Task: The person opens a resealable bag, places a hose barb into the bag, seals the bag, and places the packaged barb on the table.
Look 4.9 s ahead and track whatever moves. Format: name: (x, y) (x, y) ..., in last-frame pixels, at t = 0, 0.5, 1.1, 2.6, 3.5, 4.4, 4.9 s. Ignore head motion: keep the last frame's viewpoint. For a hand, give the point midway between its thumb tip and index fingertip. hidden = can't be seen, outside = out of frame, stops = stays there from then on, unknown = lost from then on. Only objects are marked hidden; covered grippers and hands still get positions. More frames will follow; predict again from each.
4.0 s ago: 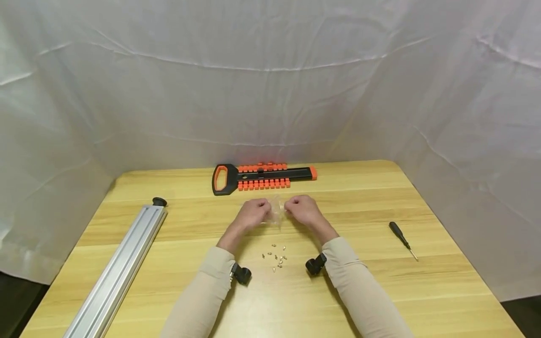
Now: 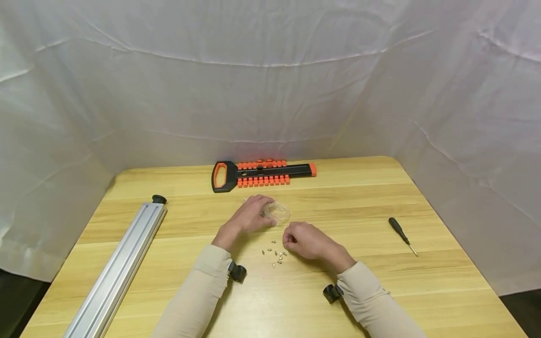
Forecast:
small metal hose barb: (285, 244) (285, 225) (283, 212) hidden hidden hidden hidden
small metal hose barb: (281, 253) (281, 253) (281, 253) (281, 253) (281, 254) (282, 216) (281, 211)
right hand: (287, 245) (286, 228) (285, 215) (283, 245) (283, 256) (285, 217) (284, 211)

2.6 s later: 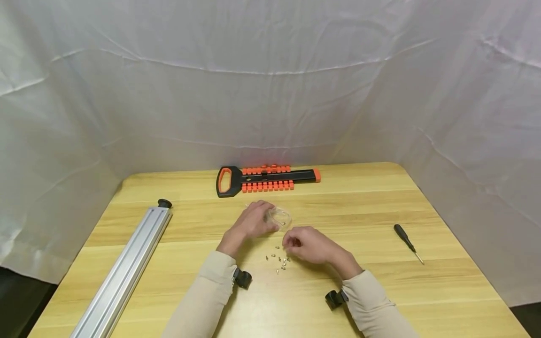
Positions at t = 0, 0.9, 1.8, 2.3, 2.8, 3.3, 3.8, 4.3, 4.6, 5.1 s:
small metal hose barb: (285, 259) (284, 259) (285, 221) (285, 215) (284, 219) hidden hidden hidden hidden hidden
right hand: (287, 250) (286, 261) (288, 222) (287, 216) (285, 218) (289, 226) (289, 243) (290, 258) stops

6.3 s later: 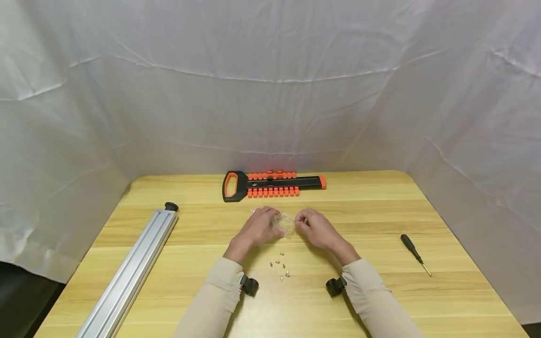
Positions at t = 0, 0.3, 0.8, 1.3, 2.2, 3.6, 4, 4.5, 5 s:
small metal hose barb: (287, 272) (287, 272) (287, 272) (287, 272) (287, 270) (293, 240) (292, 226) stops
right hand: (297, 224) (294, 222) (291, 223) (295, 230) (287, 270) (295, 243) (294, 229) stops

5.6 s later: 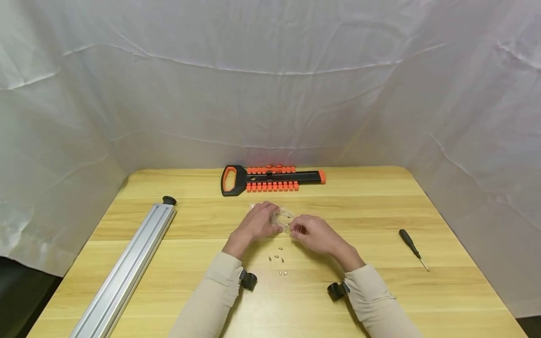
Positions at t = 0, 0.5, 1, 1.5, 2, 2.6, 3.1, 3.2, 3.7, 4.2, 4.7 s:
small metal hose barb: (281, 249) (281, 249) (280, 248) (282, 248) (288, 237) (291, 221) (288, 220) (287, 220) hidden hidden hidden
right hand: (292, 234) (286, 245) (283, 250) (284, 251) (290, 240) (293, 223) (290, 221) (290, 221) (291, 226) (287, 239) (281, 254)

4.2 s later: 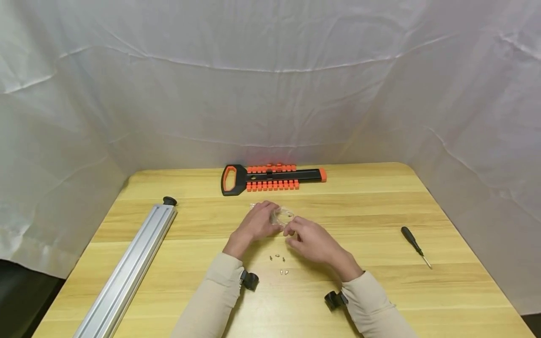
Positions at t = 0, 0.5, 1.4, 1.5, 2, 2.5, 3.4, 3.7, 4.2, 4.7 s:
small metal hose barb: (277, 255) (277, 255) (278, 253) (279, 251) (287, 238) (291, 224) (290, 221) hidden hidden hidden
right hand: (287, 239) (281, 253) (282, 254) (284, 253) (289, 240) (293, 226) (294, 223) (294, 226) (285, 238) (275, 253)

